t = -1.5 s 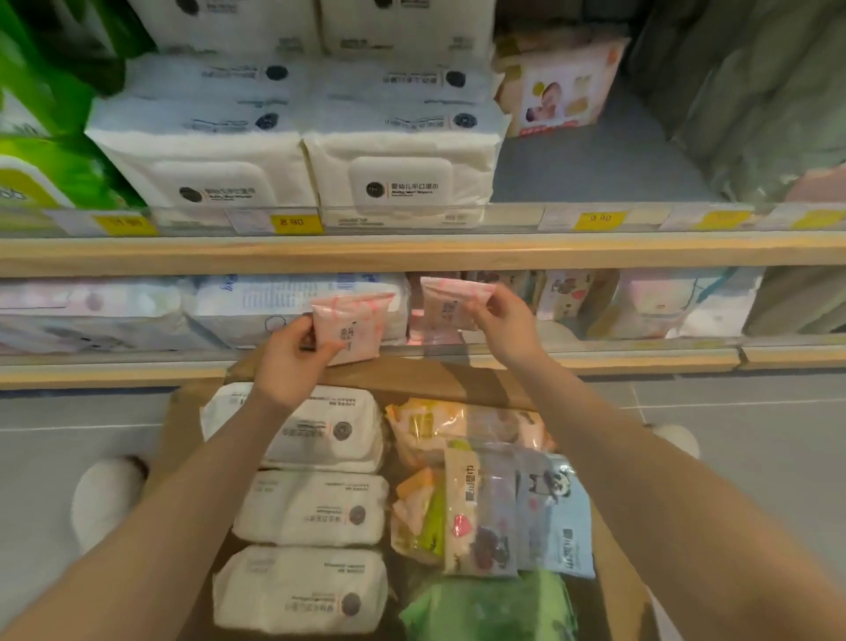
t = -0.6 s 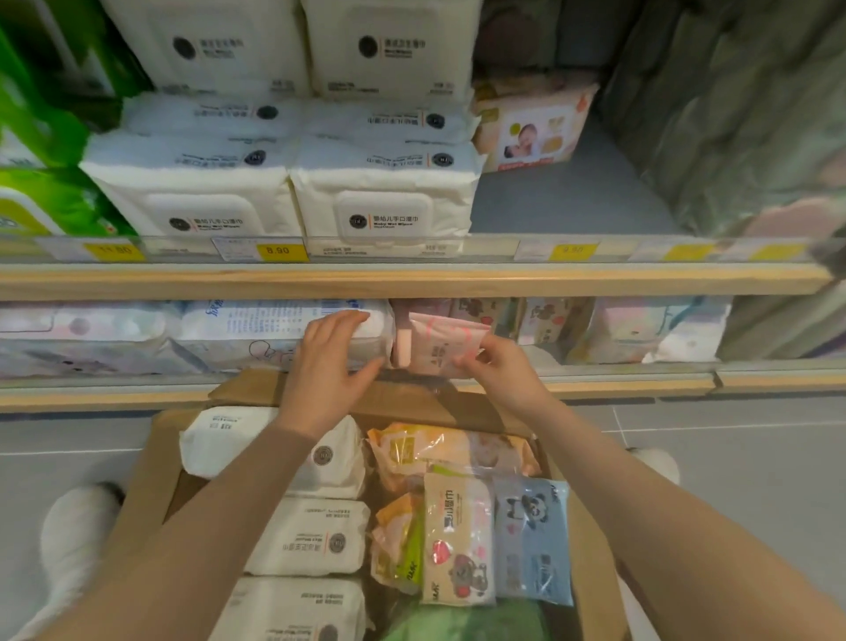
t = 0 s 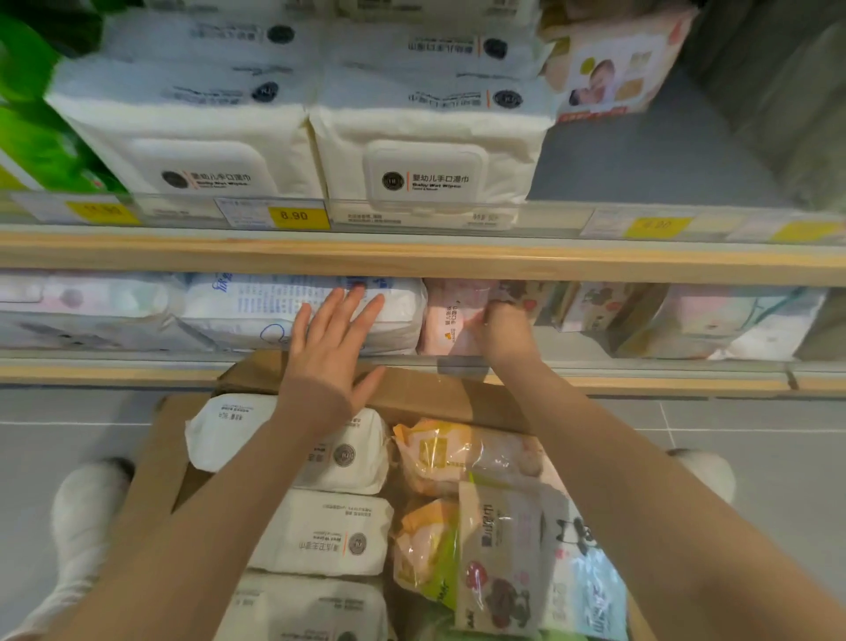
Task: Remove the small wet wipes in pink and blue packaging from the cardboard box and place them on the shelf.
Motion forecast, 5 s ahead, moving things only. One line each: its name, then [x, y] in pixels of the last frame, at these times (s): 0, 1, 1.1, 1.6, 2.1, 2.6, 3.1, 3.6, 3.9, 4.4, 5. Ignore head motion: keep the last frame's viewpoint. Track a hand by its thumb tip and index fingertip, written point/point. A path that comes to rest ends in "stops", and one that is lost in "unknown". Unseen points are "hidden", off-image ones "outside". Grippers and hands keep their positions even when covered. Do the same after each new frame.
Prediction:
small beige bear wipes pack: [500, 555] [496, 549] [495, 547] [495, 525] [419, 319] [395, 294] [494, 341] [587, 323] [591, 317] [612, 315] [606, 314]
small blue panda wipes pack: [584, 566] [580, 563] [579, 561] [632, 534] [575, 362] [521, 313] stops
left hand: [379, 368]/[374, 297] [511, 589]/[474, 523] [511, 579]/[468, 514] [485, 553]/[476, 501] [404, 325]/[406, 310] [382, 284]/[383, 268] [485, 341]/[499, 326] [591, 316]/[595, 310] [597, 313]/[594, 318] [628, 330]/[596, 313] [444, 593]/[448, 585]
right hand: [481, 320]/[484, 327] [585, 568]/[621, 549] [583, 561]/[622, 551] [641, 536]/[648, 509] [592, 368]/[589, 350] [536, 314]/[541, 321] [592, 350]/[609, 330] [695, 351]/[724, 304] [703, 356]/[722, 310] [701, 369]/[724, 321] [603, 578]/[623, 517]

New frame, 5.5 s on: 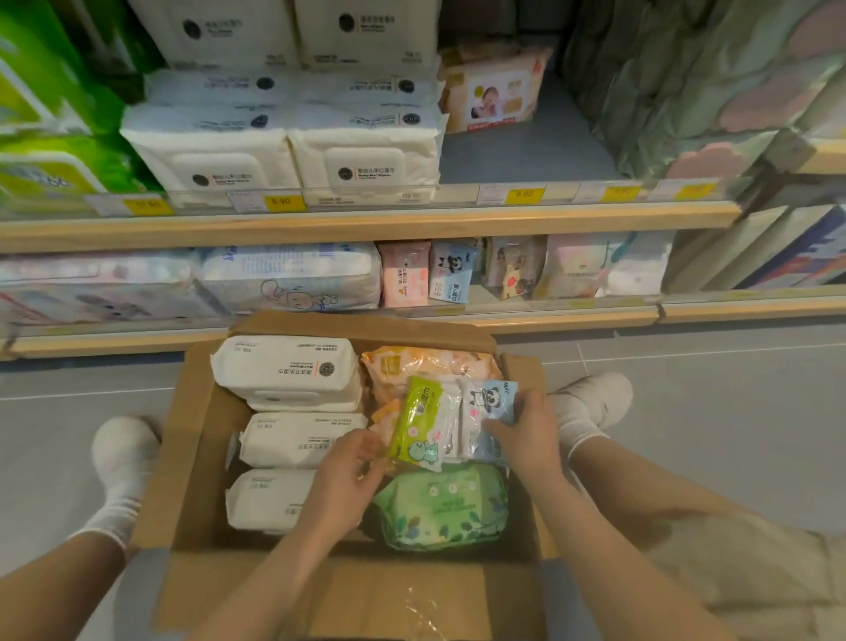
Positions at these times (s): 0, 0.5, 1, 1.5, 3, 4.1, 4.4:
small green and white wipes pack: [427, 423] [427, 422] [427, 416] [384, 311] [506, 285] [513, 275] [513, 275]
small blue panda wipes pack: [488, 420] [506, 402] [539, 370] [465, 285] [452, 269] stops
left hand: [386, 457]/[383, 442] [410, 433]/[397, 408] [422, 409]/[412, 390] [381, 311]/[367, 295] [511, 278]/[499, 277] [433, 424]/[420, 393] [430, 423]/[422, 399]
right hand: [485, 424]/[509, 407] [508, 404]/[520, 401] [547, 373]/[550, 362] [474, 284]/[477, 277] [574, 278]/[580, 259] [495, 427]/[510, 396] [507, 417]/[518, 406]

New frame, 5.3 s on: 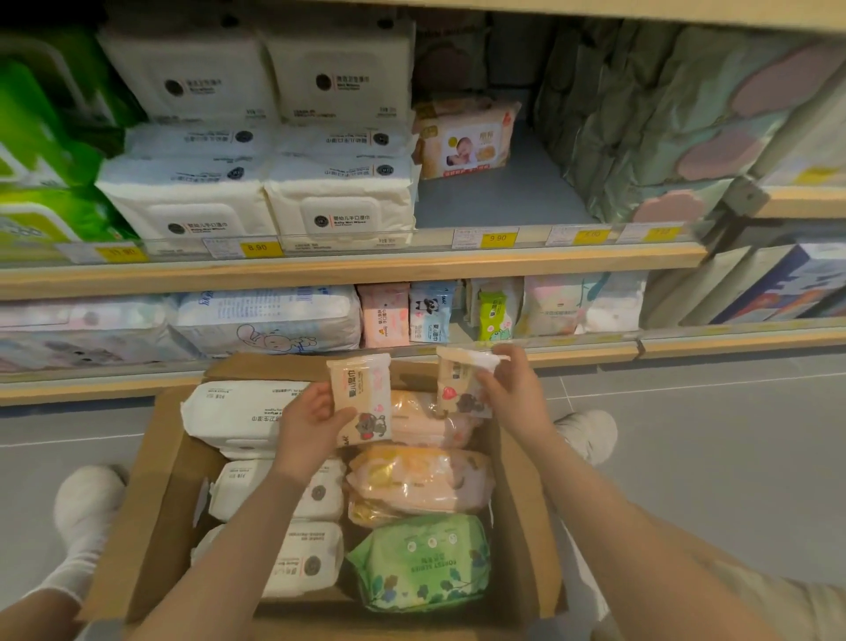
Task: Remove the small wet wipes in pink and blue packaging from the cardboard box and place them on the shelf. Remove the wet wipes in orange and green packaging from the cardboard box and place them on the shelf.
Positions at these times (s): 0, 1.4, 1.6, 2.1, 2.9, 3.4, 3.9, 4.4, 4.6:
small beige bear wipes pack: [361, 398] [435, 322] stops
small beige bear wipes pack: [465, 382] [496, 334] [514, 324] [484, 316] [495, 312] stops
large green leaf-print wipes pack: [422, 562] [422, 562] [422, 562] [422, 562] [422, 562] [422, 562] [422, 562] [415, 548] [415, 539]
left hand: [353, 412]/[344, 389] [459, 319]/[458, 289] [423, 298]/[430, 244] [418, 298]/[428, 248] [422, 301]/[427, 249] [374, 416]/[377, 370] outside/[293, 592] outside/[286, 596] [286, 635]/[295, 576]
right hand: [479, 368]/[488, 357] [501, 337]/[498, 331] [524, 321]/[519, 314] [515, 320]/[510, 319] [485, 332]/[491, 317] [477, 391]/[480, 365] [413, 565]/[409, 511] [415, 613]/[398, 514] [414, 600]/[410, 494]

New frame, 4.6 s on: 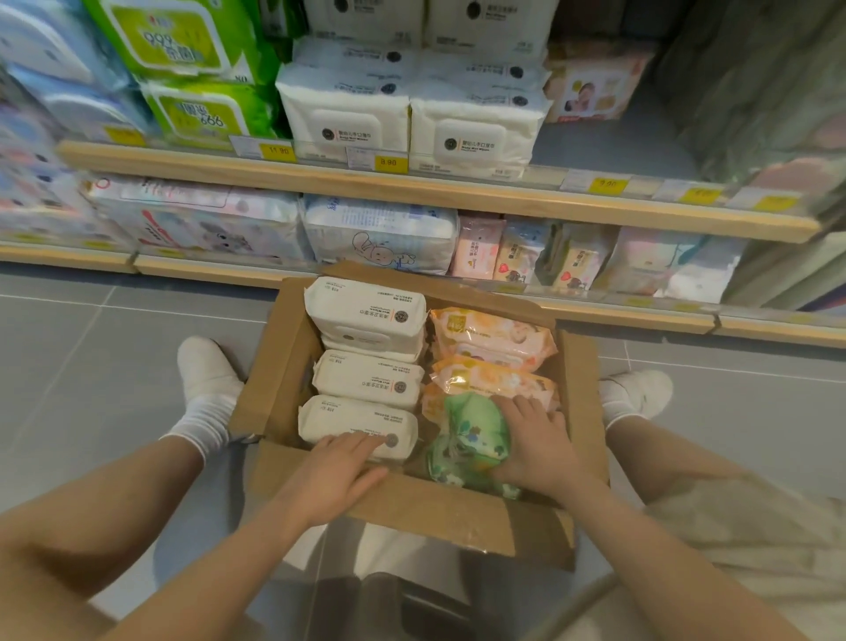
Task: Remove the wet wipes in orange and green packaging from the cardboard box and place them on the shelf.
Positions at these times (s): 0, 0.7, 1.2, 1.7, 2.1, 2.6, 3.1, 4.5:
large green leaf-print wipes pack: [478, 440] [607, 382] [599, 384] [618, 366] [628, 347] [672, 171] [657, 147] [703, 147]
large orange baby wipes pack: [493, 383] [493, 383] [493, 383] [496, 398] [503, 383] [520, 187] [530, 154] [615, 84]
left hand: [389, 466]/[390, 434] [464, 471]/[494, 445] [483, 450]/[514, 406] [457, 448]/[488, 390] [491, 406]/[520, 355] [496, 230]/[512, 155] [508, 192]/[520, 122] [503, 99]/[497, 71]
right hand: [485, 471]/[490, 393] [607, 408]/[645, 347] [599, 407]/[635, 349] [618, 392]/[661, 333] [629, 374]/[668, 310] [666, 208]/[713, 125] [645, 152]/[658, 107] [655, 94]/[659, 17]

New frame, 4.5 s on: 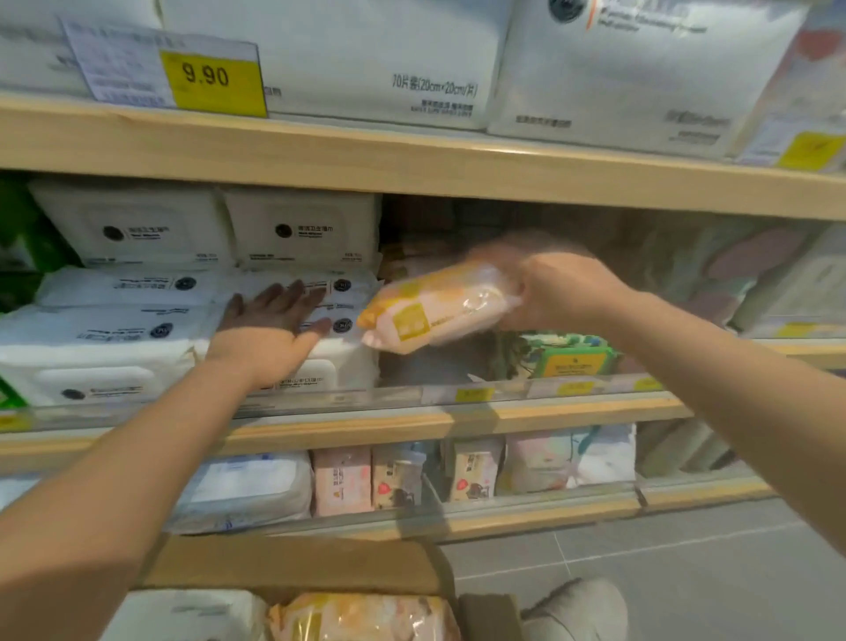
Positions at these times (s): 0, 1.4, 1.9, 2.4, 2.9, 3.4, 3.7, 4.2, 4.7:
large orange baby wipes pack: [365, 620] [365, 620] [365, 620] [365, 620] [365, 620] [365, 620] [365, 620] outside [456, 610]
left hand: [326, 321]/[320, 287] [326, 320]/[325, 280] [324, 320]/[322, 282] [323, 321]/[323, 281] [320, 325]/[315, 291] outside outside outside outside
right hand: [487, 316]/[468, 243] [387, 322]/[398, 256] [411, 263]/[422, 256] [420, 332]/[404, 275] [410, 327]/[407, 263] outside/[385, 553] outside/[364, 608] outside/[361, 613] outside/[489, 587]

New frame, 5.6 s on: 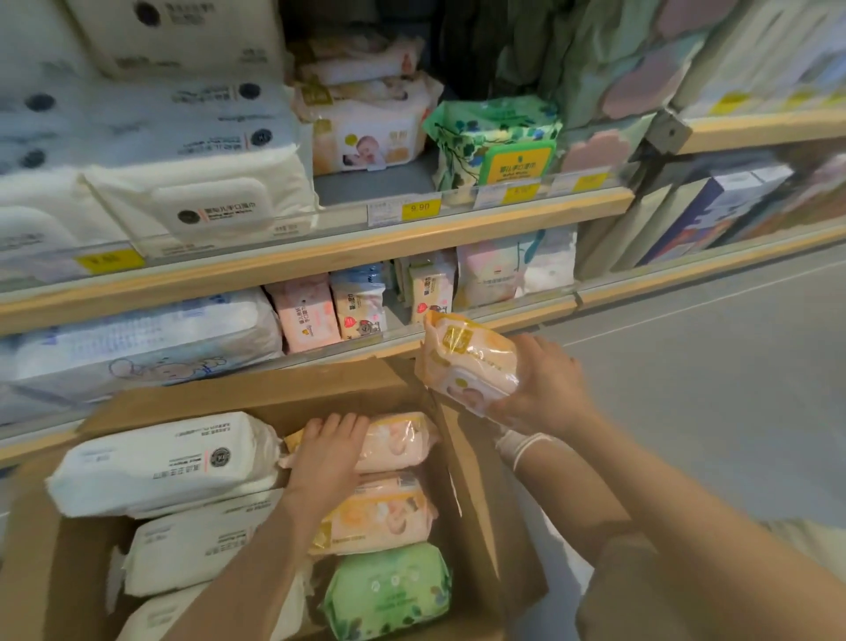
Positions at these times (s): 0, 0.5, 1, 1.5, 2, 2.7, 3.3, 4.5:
large orange baby wipes pack: [473, 363] [487, 253] [347, 106] [369, 124] [371, 125] [395, 154] [385, 165] [381, 174]
large orange baby wipes pack: [368, 444] [276, 314] [90, 79] [103, 81] [99, 81] [101, 81] [97, 77] [391, 28]
left hand: [352, 489]/[360, 441] [260, 375]/[239, 279] [129, 157]/[38, 60] [165, 147]/[44, 21] [162, 144]/[42, 20] [158, 143]/[42, 22] [158, 143]/[50, 27] [399, 60]/outside
right hand: [474, 403]/[500, 347] [496, 310]/[532, 235] [360, 157]/[374, 67] [393, 162]/[412, 128] [326, 127]/[333, 37] [332, 179]/[300, 158] [348, 172]/[356, 126] [474, 159]/[491, 116]

